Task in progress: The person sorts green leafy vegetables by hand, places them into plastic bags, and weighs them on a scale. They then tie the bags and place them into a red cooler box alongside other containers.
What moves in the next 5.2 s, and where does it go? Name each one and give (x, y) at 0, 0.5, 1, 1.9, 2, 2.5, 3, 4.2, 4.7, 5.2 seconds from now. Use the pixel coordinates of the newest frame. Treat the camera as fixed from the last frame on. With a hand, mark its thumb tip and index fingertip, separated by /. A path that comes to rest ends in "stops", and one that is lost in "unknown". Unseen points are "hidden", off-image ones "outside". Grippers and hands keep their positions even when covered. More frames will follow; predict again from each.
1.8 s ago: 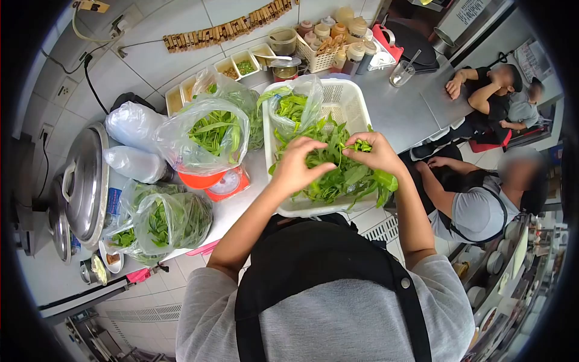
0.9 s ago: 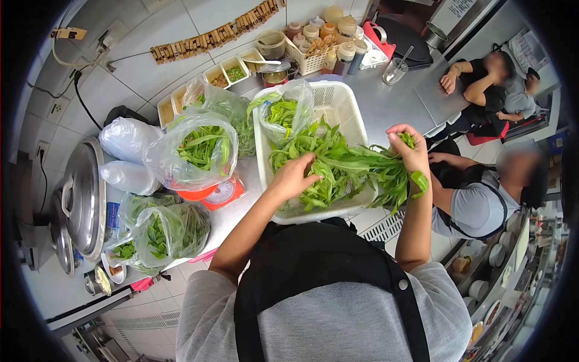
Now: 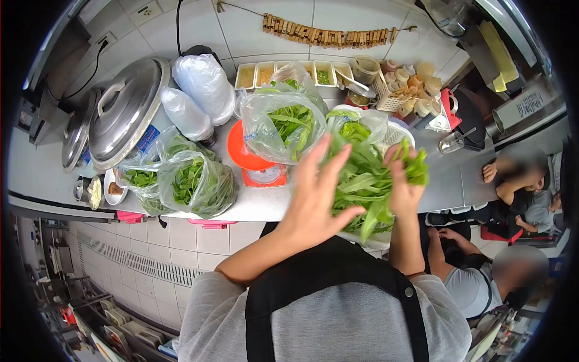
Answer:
bunch of leafy greens: (373, 181) (309, 168) (302, 161) hidden hidden hidden hidden hidden hidden hidden
bunch of leafy greens: hidden hidden hidden hidden hidden hidden hidden (420, 164) (414, 213) (407, 228)
large open clear plastic bag of greens: (283, 125) (279, 110) (274, 115) (270, 129) (276, 134) stops
left hand: (359, 201)/(351, 150) (254, 141)/(250, 118) (260, 167)/(265, 115) (262, 135)/(244, 104) (264, 148)/(262, 123) (350, 190)/(355, 176) (358, 190)/(361, 181) (361, 197)/(361, 190) (416, 166)/(422, 155) (380, 171)/(381, 169)
right hand: (382, 162)/(388, 158) (292, 140)/(273, 136) (279, 125)/(269, 134) (296, 117)/(283, 117) (361, 119)/(347, 120) (363, 204)/(376, 185) (390, 195)/(411, 180) (432, 187)/(436, 170) (417, 183)/(423, 173) (439, 193)/(436, 187)

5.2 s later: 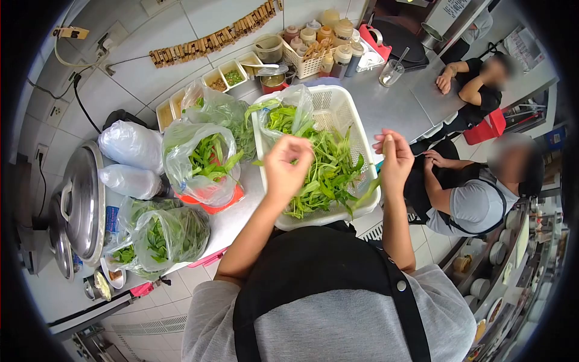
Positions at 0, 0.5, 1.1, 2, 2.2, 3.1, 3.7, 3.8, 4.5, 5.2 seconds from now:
bunch of leafy greens: (371, 186) (348, 188) (357, 170) (350, 166) (333, 184) (351, 189) (316, 178) (315, 179) (318, 185) (340, 202)
left hand: (308, 146)/(307, 144) (287, 126)/(279, 113) (308, 168)/(307, 158) (289, 152)/(290, 146) (289, 152)/(289, 146) (261, 104)/(262, 97) (293, 144)/(285, 146) (283, 140)/(280, 142) (289, 149)/(288, 146) (313, 163)/(315, 151)
right hand: (388, 134)/(383, 129) (336, 149)/(335, 148) (344, 152)/(349, 149) (341, 144)/(343, 141) (320, 169)/(316, 166) (371, 146)/(367, 149) (302, 154)/(302, 148) (306, 155)/(308, 150) (315, 161)/(313, 163) (332, 166)/(329, 169)

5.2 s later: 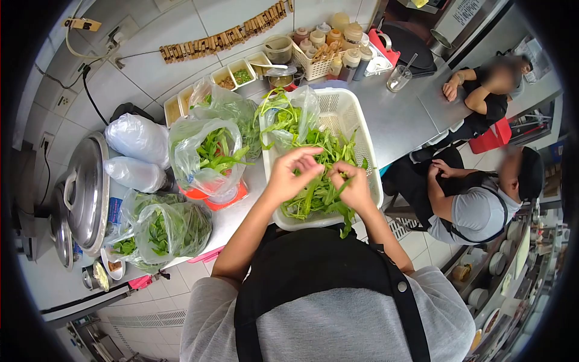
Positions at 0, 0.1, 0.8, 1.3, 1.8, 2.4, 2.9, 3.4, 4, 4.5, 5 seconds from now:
bunch of leafy greens: (342, 204) (341, 202) (320, 156) (313, 139) (322, 146) (337, 173) (363, 186) (358, 186) (328, 178) (338, 170) (338, 179)
small clear plastic bag of vegetable trimmings: (289, 116) (289, 116) (290, 114) (297, 107) (300, 115) (287, 119) stops
left hand: (317, 165)/(320, 152) (324, 169)/(327, 160) (266, 105)/(264, 93) (299, 116)/(299, 114) (297, 122)/(296, 120) (277, 109)/(279, 104) (308, 159)/(306, 155) (287, 107)/(278, 101) (314, 163)/(310, 161) (319, 165)/(320, 148) (334, 136)/(333, 134)
right hand: (336, 168)/(333, 171) (336, 171)/(333, 173) (326, 115)/(323, 124) (313, 103)/(316, 106) (321, 123)/(332, 123) (345, 140)/(344, 145) (381, 150)/(379, 158) (361, 158)/(364, 161) (325, 166)/(323, 156) (339, 147)/(332, 150) (343, 153)/(335, 154)

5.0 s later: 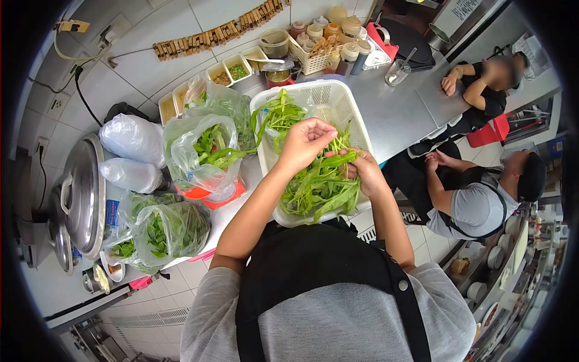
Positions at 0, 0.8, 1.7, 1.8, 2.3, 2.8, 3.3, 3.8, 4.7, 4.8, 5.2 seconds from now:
bunch of leafy greens: (339, 176) (346, 178) (353, 171) (351, 173) (377, 186) (338, 177) (356, 169) (338, 169) (352, 177) (344, 179) (372, 173)
left hand: (334, 133)/(334, 131) (299, 126)/(296, 125) (347, 153)/(349, 147) (344, 148)/(347, 143) (284, 106)/(282, 96) (313, 150)/(306, 141) (283, 136)/(282, 129) (317, 145)/(317, 140) (320, 153)/(318, 137) (336, 160)/(339, 146) (282, 124)/(282, 119)
right hand: (344, 150)/(336, 151) (361, 140)/(353, 140) (364, 143)/(355, 143) (360, 148)/(353, 149) (401, 152)/(391, 156) (328, 148)/(335, 146) (343, 148)/(351, 151) (334, 155)/(334, 147) (354, 154)/(349, 152) (344, 163)/(340, 157) (394, 144)/(386, 145)

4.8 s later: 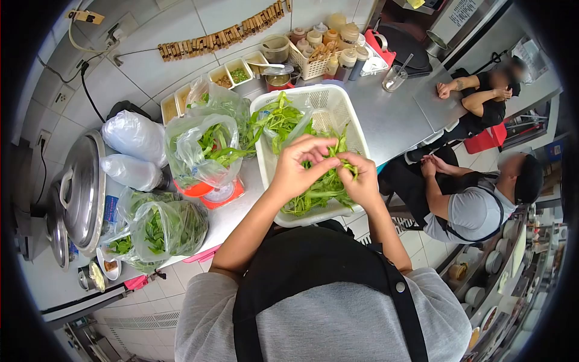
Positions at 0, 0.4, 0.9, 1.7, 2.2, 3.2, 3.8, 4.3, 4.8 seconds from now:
bunch of leafy greens: (340, 176) (367, 172) (381, 184) (330, 193) (328, 185) (329, 184) (361, 162) (341, 169) (334, 177)
left hand: (332, 158)/(335, 144) (281, 122)/(281, 118) (305, 167)/(302, 162) (302, 176)/(304, 166) (293, 170)/(300, 163) (283, 191)/(292, 183) (317, 146)/(319, 143) (314, 146)/(316, 143) (296, 137)/(297, 135)
right hand: (340, 161)/(336, 156) (389, 144)/(381, 145) (407, 147)/(399, 155) (318, 180)/(313, 172) (324, 167)/(324, 162) (318, 174)/(320, 164) (350, 133)/(350, 127) (338, 160)/(334, 151) (323, 174)/(326, 162)

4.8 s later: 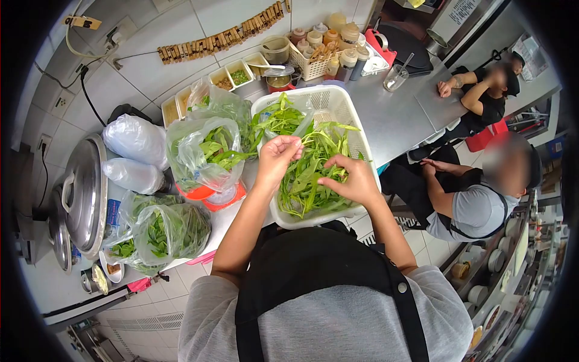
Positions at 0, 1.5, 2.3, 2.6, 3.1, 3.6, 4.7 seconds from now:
bunch of leafy greens: (337, 179) (383, 186) (340, 173) (332, 168) (347, 178) (365, 184) (359, 181)
left hand: (297, 139)/(299, 137) (301, 169)/(302, 163) (317, 159)/(319, 150) (315, 159)/(323, 151) (325, 160)/(322, 145) (314, 149)/(315, 142) (301, 165)/(301, 156)
right hand: (325, 176)/(328, 164) (397, 152)/(392, 162) (335, 156)/(338, 158) (333, 152)/(334, 142) (355, 145)/(347, 143) (358, 156)/(356, 162) (348, 161)/(350, 159)

